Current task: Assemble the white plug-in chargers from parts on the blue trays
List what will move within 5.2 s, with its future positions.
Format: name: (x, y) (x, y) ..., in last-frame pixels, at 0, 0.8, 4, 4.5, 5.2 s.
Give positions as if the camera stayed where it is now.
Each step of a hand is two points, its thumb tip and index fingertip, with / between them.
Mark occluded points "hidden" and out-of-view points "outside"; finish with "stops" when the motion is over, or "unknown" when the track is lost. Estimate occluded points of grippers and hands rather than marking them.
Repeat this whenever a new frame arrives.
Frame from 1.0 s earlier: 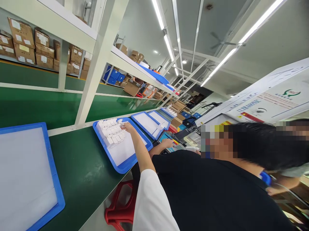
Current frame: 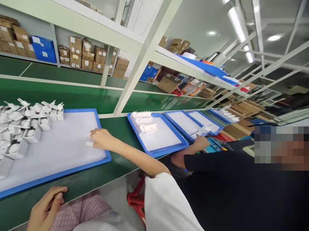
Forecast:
white plug-in charger: (60, 113) (55, 117) (53, 217) outside (38, 227)
left hand: (61, 193)/(64, 188) (56, 196)/(65, 193) (75, 194)/(67, 181) (63, 206)/(56, 190) (63, 200)/(59, 190)
right hand: (90, 141)/(92, 140) (61, 121)/(62, 117) (67, 189)/(67, 183) (86, 181)/(88, 199) (59, 207)/(59, 186)

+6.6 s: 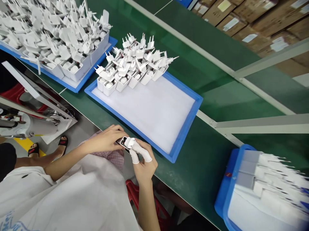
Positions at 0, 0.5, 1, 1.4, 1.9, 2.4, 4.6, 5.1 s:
white plug-in charger: (127, 143) (125, 143) (128, 145) (127, 144) (125, 142) (133, 142) outside hidden
left hand: (125, 148)/(128, 141) (125, 148)/(130, 137) (127, 136)/(131, 141) (127, 136)/(131, 138) (125, 130)/(124, 132) (123, 147)/(125, 132) unknown
right hand: (133, 149)/(133, 144) (129, 153)/(126, 140) (135, 147)/(133, 139) (134, 143)/(132, 142) (119, 146)/(122, 139) (131, 147)/(131, 143) outside unknown

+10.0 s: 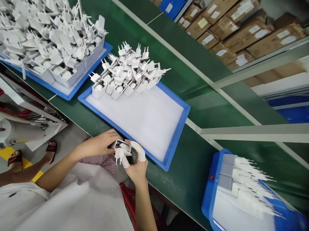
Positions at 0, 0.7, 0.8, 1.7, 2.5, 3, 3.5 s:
white plug-in charger: (122, 150) (119, 148) (119, 148) (124, 153) hidden hidden (142, 159)
left hand: (117, 149)/(121, 147) (116, 150)/(120, 148) (115, 149)/(121, 148) (121, 143)/(125, 148) (123, 140)/(123, 140) unknown
right hand: (123, 153)/(130, 141) (123, 153)/(121, 148) (125, 155)/(121, 150) (132, 150)/(129, 147) unknown

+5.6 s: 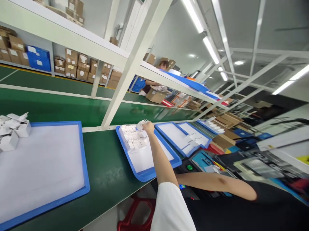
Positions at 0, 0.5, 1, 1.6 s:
right hand: (141, 124)/(144, 126) (137, 126)/(139, 127) (116, 121)/(112, 118) outside

